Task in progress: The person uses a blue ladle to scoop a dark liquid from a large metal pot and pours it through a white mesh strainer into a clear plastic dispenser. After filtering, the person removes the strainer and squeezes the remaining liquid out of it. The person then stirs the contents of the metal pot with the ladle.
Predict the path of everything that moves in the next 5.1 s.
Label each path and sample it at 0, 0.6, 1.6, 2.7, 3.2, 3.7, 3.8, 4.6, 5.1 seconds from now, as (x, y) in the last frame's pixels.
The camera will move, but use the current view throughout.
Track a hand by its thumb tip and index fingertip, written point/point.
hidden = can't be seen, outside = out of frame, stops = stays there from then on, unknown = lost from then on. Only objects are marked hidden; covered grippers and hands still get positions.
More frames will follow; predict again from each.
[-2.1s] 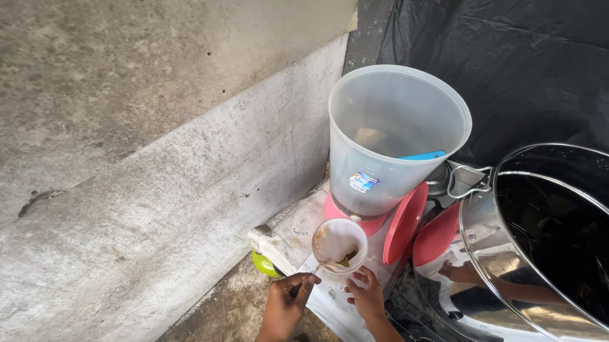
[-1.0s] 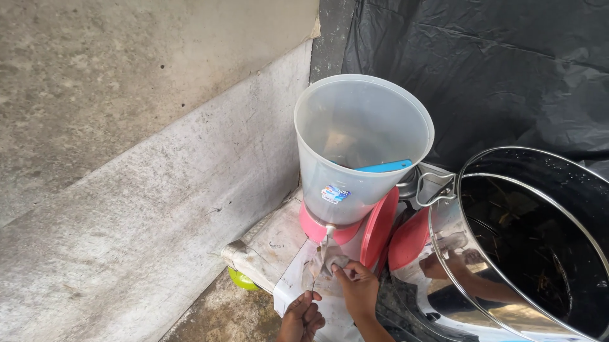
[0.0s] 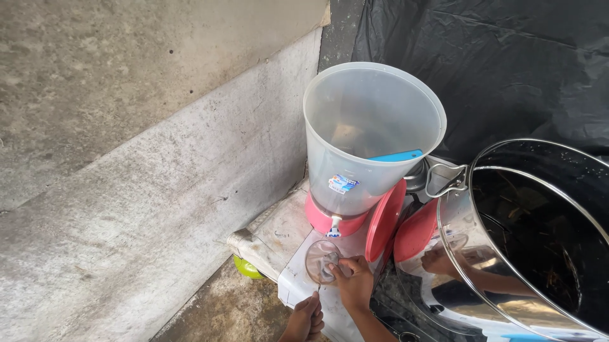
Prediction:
white mesh strainer: (324, 262) (326, 262) (333, 267) (325, 269) (320, 271) (327, 275) (329, 274) (333, 268) (335, 263)
left hand: (318, 289)/(314, 311) (321, 287)/(315, 309) (321, 304)/(316, 310) (315, 273)/(314, 271) (318, 289)/(314, 262) (325, 280)/(327, 275) (321, 275)/(322, 271) (295, 289)/(307, 280) (326, 291)/(332, 294)
right hand: (330, 264)/(337, 262) (336, 274)/(337, 258) (341, 290)/(339, 305) (332, 297)/(330, 308) (328, 304)/(326, 315) (333, 304)/(329, 315) (332, 302)/(329, 314) (337, 295)/(332, 309) (329, 296)/(321, 295)

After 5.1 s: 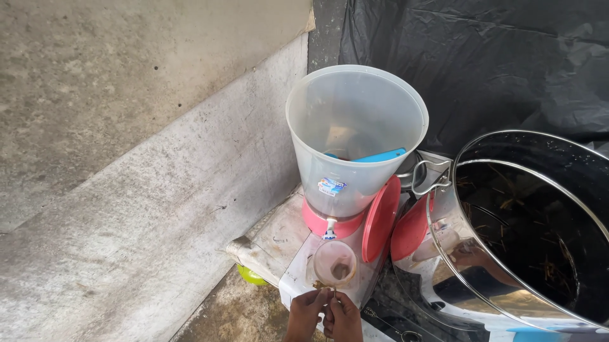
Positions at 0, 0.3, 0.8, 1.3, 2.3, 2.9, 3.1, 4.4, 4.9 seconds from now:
white mesh strainer: (335, 263) (325, 265) (327, 258) (323, 261) (317, 257) (313, 259) stops
left hand: (326, 291)/(333, 294) (328, 292)/(332, 297) (315, 282)/(322, 290) (305, 287)/(312, 292) (306, 281)/(313, 283) (302, 286)/(308, 288) (302, 287)/(308, 290) (298, 283)/(304, 286) (297, 286)/(303, 290)
right hand: (331, 296)/(323, 296) (321, 300)/(314, 300) (341, 286)/(332, 283) (341, 276)/(347, 270) (336, 266)/(338, 258) (333, 269)/(335, 263) (331, 270)/(333, 259) (330, 270)/(336, 274) (334, 267)/(338, 263)

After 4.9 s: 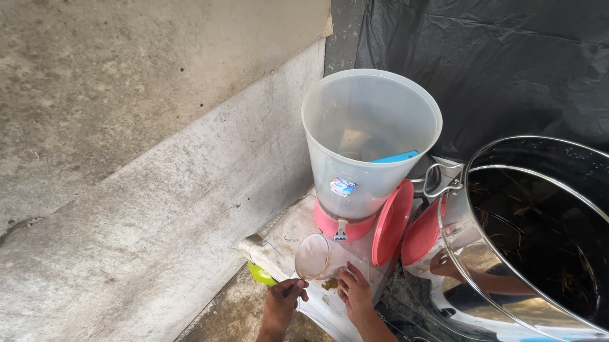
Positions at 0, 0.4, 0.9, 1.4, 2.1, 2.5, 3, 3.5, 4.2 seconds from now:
white mesh strainer: (318, 257) (321, 260) (327, 268) (324, 271) (321, 267) (324, 269) (321, 270) (326, 272) (330, 267)
left hand: (302, 282)/(309, 286) (303, 283)/(309, 287) (311, 288)/(314, 295) (303, 289)/(304, 302) (295, 286)/(299, 294) (299, 286)/(298, 300) (299, 286)/(300, 295) (304, 288)/(305, 296) (308, 285)/(311, 291)
right hand: (340, 266)/(344, 262) (352, 273)/(347, 269) (336, 276)/(335, 276) (355, 268)/(354, 270) (360, 275)/(356, 269) (357, 273)/(358, 274) (339, 284)/(348, 271) (333, 279)/(335, 262) (330, 279)/(330, 272)

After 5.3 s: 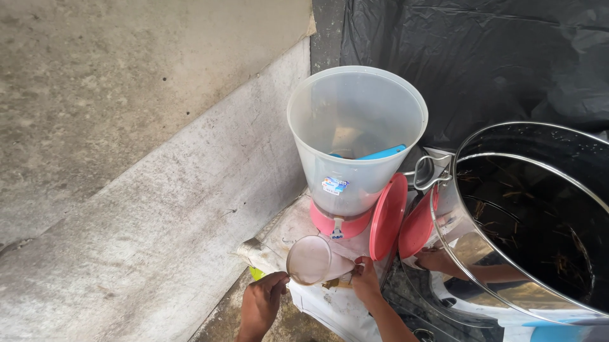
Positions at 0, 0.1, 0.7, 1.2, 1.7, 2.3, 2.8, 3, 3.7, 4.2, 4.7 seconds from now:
white mesh strainer: (316, 260) (317, 262) (318, 263) (311, 257) (315, 259) (319, 260) (329, 273) (330, 275) (324, 264) (317, 253) (312, 255)
left hand: (283, 279)/(289, 279) (285, 279)/(291, 283) (295, 281)/(298, 283) (283, 276)/(287, 278) (290, 276)/(292, 281) (296, 278)/(295, 288) (297, 290)/(303, 289) (298, 290)/(302, 293) (297, 282)/(298, 295) (296, 276)/(299, 286) (288, 279)/(292, 286)
right hand: (356, 274)/(355, 263) (357, 272)/(356, 264) (339, 275)/(340, 263) (346, 264)/(346, 270) (343, 271)/(344, 267) (337, 275)/(339, 259) (353, 271)/(350, 274) (349, 268)/(348, 273) (347, 269)/(354, 256) (339, 274)/(332, 273) (342, 269)/(347, 273)

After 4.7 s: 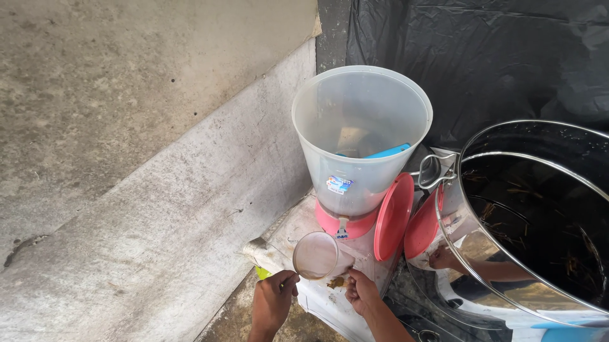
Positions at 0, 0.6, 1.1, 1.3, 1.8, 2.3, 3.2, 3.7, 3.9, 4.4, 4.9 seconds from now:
left hand: (295, 279)/(299, 286) (290, 275)/(293, 285) (291, 278)/(296, 285) (290, 278)/(294, 285) (290, 278)/(294, 288) (281, 275)/(285, 283) (289, 280)/(289, 293) (291, 282)/(293, 292) (292, 281)/(293, 292) (293, 282)/(295, 292) (290, 282)/(294, 286)
right hand: (348, 270)/(354, 275) (350, 268)/(350, 270) (348, 269)/(349, 270) (343, 270)/(349, 263) (339, 267)/(341, 265) (346, 265)/(347, 260) (354, 268)/(357, 254) (352, 276)/(352, 257) (348, 270)/(348, 273) (344, 269)/(344, 269) (351, 267)/(353, 264)

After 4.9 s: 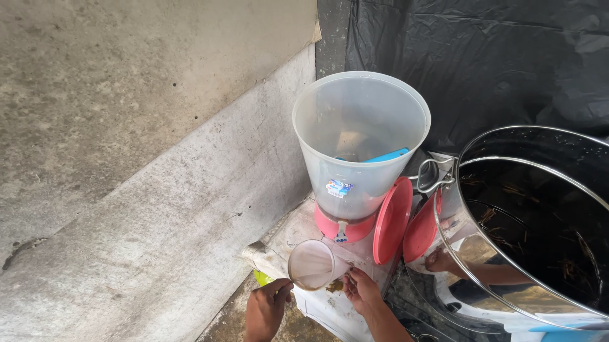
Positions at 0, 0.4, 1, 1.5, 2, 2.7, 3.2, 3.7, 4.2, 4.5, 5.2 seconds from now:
white mesh strainer: (316, 265) (320, 268) (332, 278) (335, 282) (336, 278) (342, 272) (348, 270) (347, 269) (335, 261) (325, 256) (316, 256)
left hand: (289, 284)/(293, 289) (294, 288)/(298, 287) (299, 297)/(308, 294) (301, 299)/(309, 300) (303, 293)/(313, 293) (310, 291)/(322, 289) (316, 288)/(326, 285) (317, 288)/(324, 289) (307, 284)/(314, 278) (298, 276)/(300, 277) (283, 276)/(288, 276)
right hand: (350, 271)/(351, 268) (354, 282)/(354, 274) (348, 271)/(346, 273) (360, 260)/(355, 276) (352, 264)/(353, 264) (361, 259)/(360, 254) (364, 256)/(366, 249) (361, 254)/(361, 247) (372, 269)/(366, 267) (360, 267)/(357, 265) (361, 267)/(358, 266)

